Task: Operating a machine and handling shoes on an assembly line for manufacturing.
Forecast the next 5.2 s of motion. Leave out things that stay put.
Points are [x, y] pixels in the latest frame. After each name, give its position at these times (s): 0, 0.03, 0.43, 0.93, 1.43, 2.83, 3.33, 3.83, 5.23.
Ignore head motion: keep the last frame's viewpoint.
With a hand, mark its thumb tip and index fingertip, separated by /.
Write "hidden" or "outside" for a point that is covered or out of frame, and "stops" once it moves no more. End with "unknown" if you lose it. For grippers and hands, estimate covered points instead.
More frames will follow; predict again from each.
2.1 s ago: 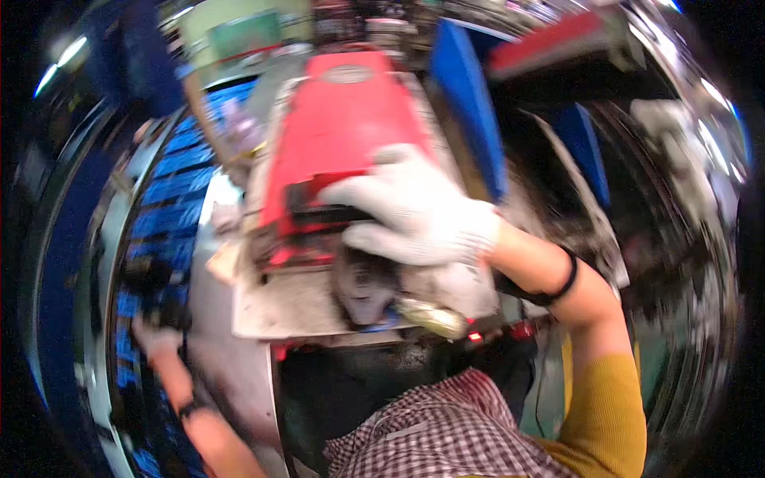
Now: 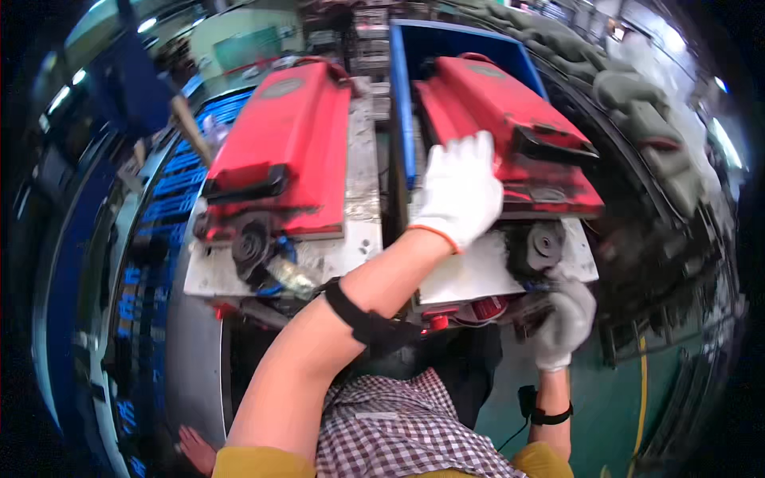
black shoe on a last with yellow dot: hidden hidden hidden hidden [120, 266] [133, 262] [187, 314] stops
crumpled white cloth: [204, 211] [204, 211] [204, 211] [204, 211] [204, 211] [204, 211] [204, 211] [204, 211] [169, 291]
red press lid with black handle: [508, 134] [505, 132] [507, 137] [498, 142] [481, 132] stops
metal cam latch with wrapped lever: [263, 257] [263, 257] [263, 257] [263, 257] [263, 257] [271, 254] [283, 251] [284, 251] [267, 253]
metal cam latch with wrapped lever: [546, 257] [545, 255] [547, 256] [545, 259] [525, 272] hidden hidden hidden hidden
left hand: [480, 176]/[478, 141] [479, 175]/[476, 141] [480, 178]/[480, 145] [471, 203]/[471, 167] [456, 265]/[446, 198] [134, 276]/[136, 264] [191, 326]/[170, 312] [158, 264]/[161, 252] [168, 288]/[167, 293]
right hand: [557, 301]/[558, 288] [566, 295]/[570, 282] [541, 296]/[550, 277] [526, 312]/[537, 283] [607, 236]/[619, 218] [307, 277]/[317, 259] [322, 272]/[323, 254] [321, 271]/[327, 254] [297, 265]/[315, 253]

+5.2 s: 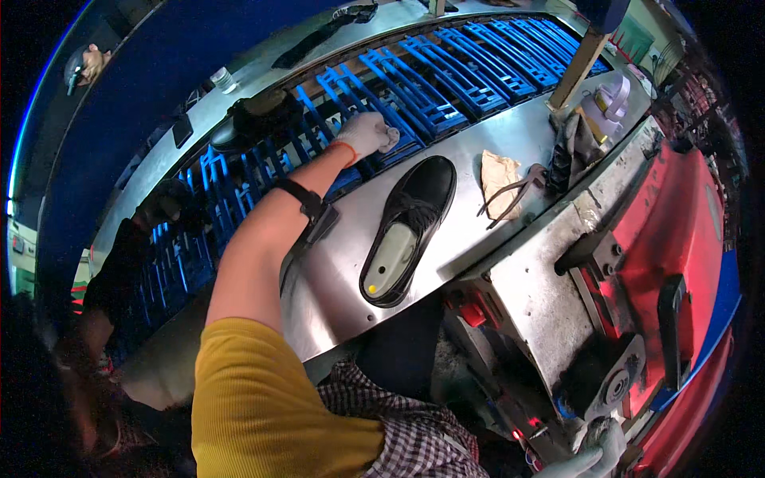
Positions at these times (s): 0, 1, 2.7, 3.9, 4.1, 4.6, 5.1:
black shoe on a last with yellow dot: [253, 117] [253, 117] [255, 115] [342, 257] stops
black shoe on a last with blue dot: [167, 206] [167, 206] [167, 206] [167, 206] [284, 173] [278, 181] [445, 94]
crumpled white cloth: [387, 139] [396, 112] [494, 138] stops
left hand: [389, 134]/[380, 135] [403, 116]/[389, 114] [275, 76]/[292, 84] [290, 220]/[281, 193] [259, 207]/[243, 166] [266, 192]/[260, 181] [434, 84]/[437, 90]

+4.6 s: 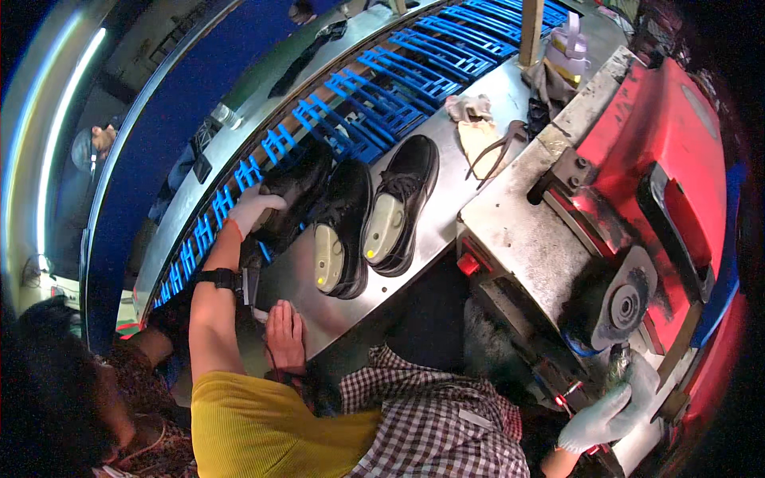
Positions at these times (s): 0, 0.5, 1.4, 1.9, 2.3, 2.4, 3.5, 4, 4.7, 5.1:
black shoe on a last with blue dot: [293, 191] [400, 81] [490, 142] stops
crumpled white cloth: [467, 109] [467, 109] [468, 121] [455, 123] [445, 66] [418, 59] [350, 116] [343, 98] [376, 128] [427, 139]
metal cam latch with wrapped lever: [623, 325] [622, 323] [623, 332] [629, 337] [629, 336] [629, 335] hidden hidden [631, 344] [628, 325]
left hand: [282, 200]/[277, 194] [391, 75]/[399, 80] [469, 119]/[474, 117] [443, 112]/[451, 85] [449, 73]/[458, 72] [412, 52]/[422, 57] [356, 108]/[349, 118] [348, 101]/[346, 97] [377, 119]/[374, 122] [430, 130]/[429, 132]
right hand: [627, 386]/[639, 361] [624, 382]/[630, 363] [631, 388]/[636, 366] [637, 388]/[640, 367] [639, 389]/[644, 367] [638, 389]/[642, 369] [641, 381]/[648, 377] unknown

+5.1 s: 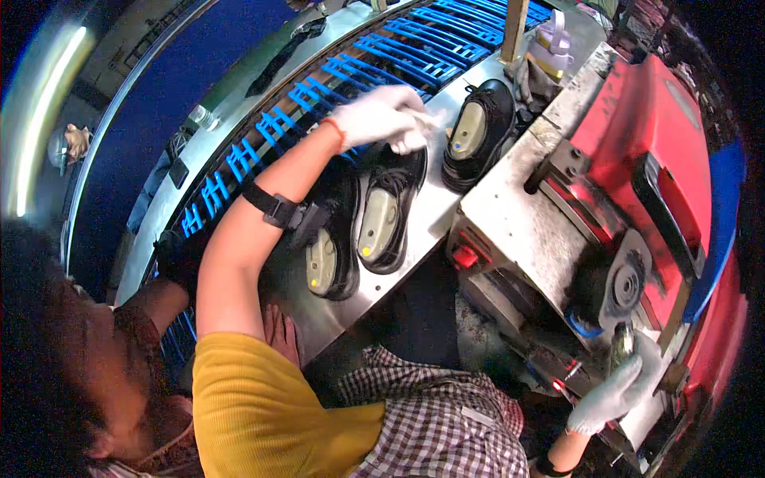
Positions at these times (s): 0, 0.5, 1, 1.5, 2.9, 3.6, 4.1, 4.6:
black shoe on a last with blue dot: [478, 134] [478, 134] [478, 134] [478, 134] [478, 134] [505, 78] [674, 167] [663, 175]
black leather shoe: hidden hidden hidden [630, 174] [362, 67] stops
crumpled white cloth: [412, 134] [428, 171] [431, 172] stops
red press lid with black handle: [646, 179] [646, 179] [660, 163] hidden hidden hidden hidden hidden
metal cam latch with wrapped lever: [625, 305] [618, 296] [602, 303] stops
left hand: [418, 124]/[417, 126] [507, 145]/[517, 120] [684, 181]/[697, 170] unknown
right hand: [638, 356]/[639, 340] [638, 344]/[624, 308] [542, 358]/[547, 324] [634, 155]/[653, 130] [710, 310]/[708, 274] [669, 211]/[637, 164] [687, 140]/[679, 134] [679, 203]/[680, 182]

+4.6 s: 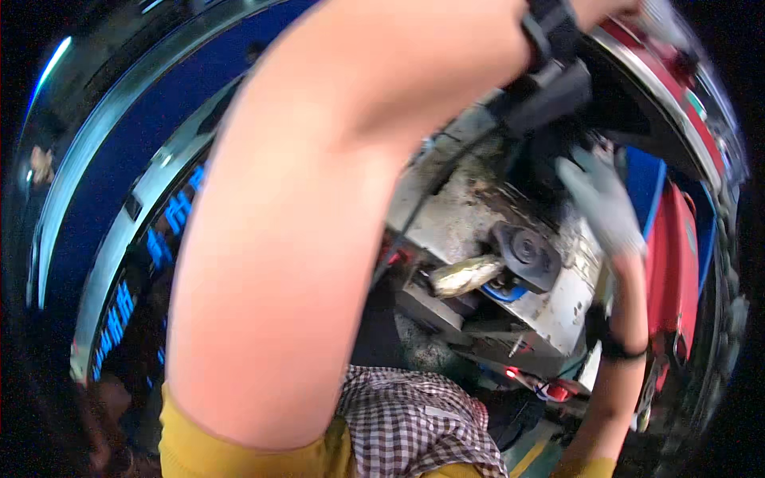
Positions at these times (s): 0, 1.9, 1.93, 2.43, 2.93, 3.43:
red press lid with black handle: [657, 84] [552, 145] stops
red press lid with black handle: [672, 281] [672, 281] [672, 281] [700, 308] [720, 221] hidden
left hand: [685, 76]/[679, 59] [645, 262]/[640, 228] [653, 281]/[651, 246] [706, 325]/[723, 312] unknown
right hand: [571, 175]/[577, 162] [647, 405]/[653, 399] [643, 405]/[651, 399] [641, 412]/[656, 399] [668, 314]/[679, 285] [641, 381]/[689, 349]

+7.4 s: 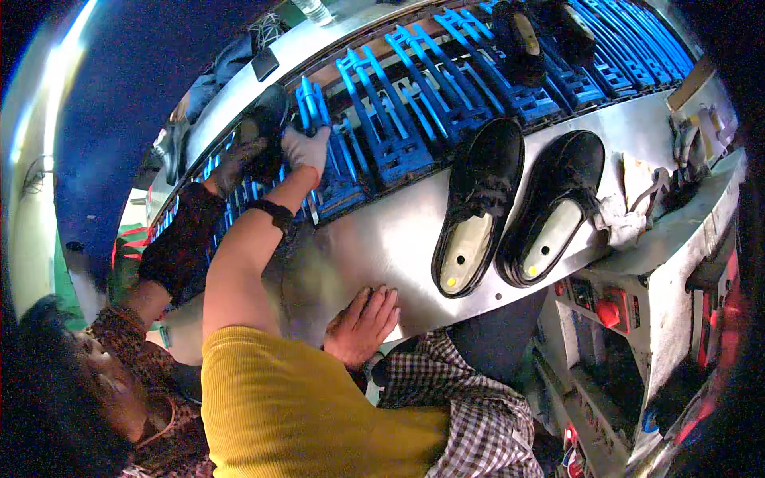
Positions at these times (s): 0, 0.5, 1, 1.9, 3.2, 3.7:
black leather shoe: [261, 129] [261, 129] [261, 129] [261, 129] [412, 211] [410, 221]
left hand: [375, 320]/[387, 302] [371, 272]/[375, 248] [344, 137]/[332, 129] [573, 225]/[529, 127] [429, 226]/[402, 179] [403, 244]/[379, 181]

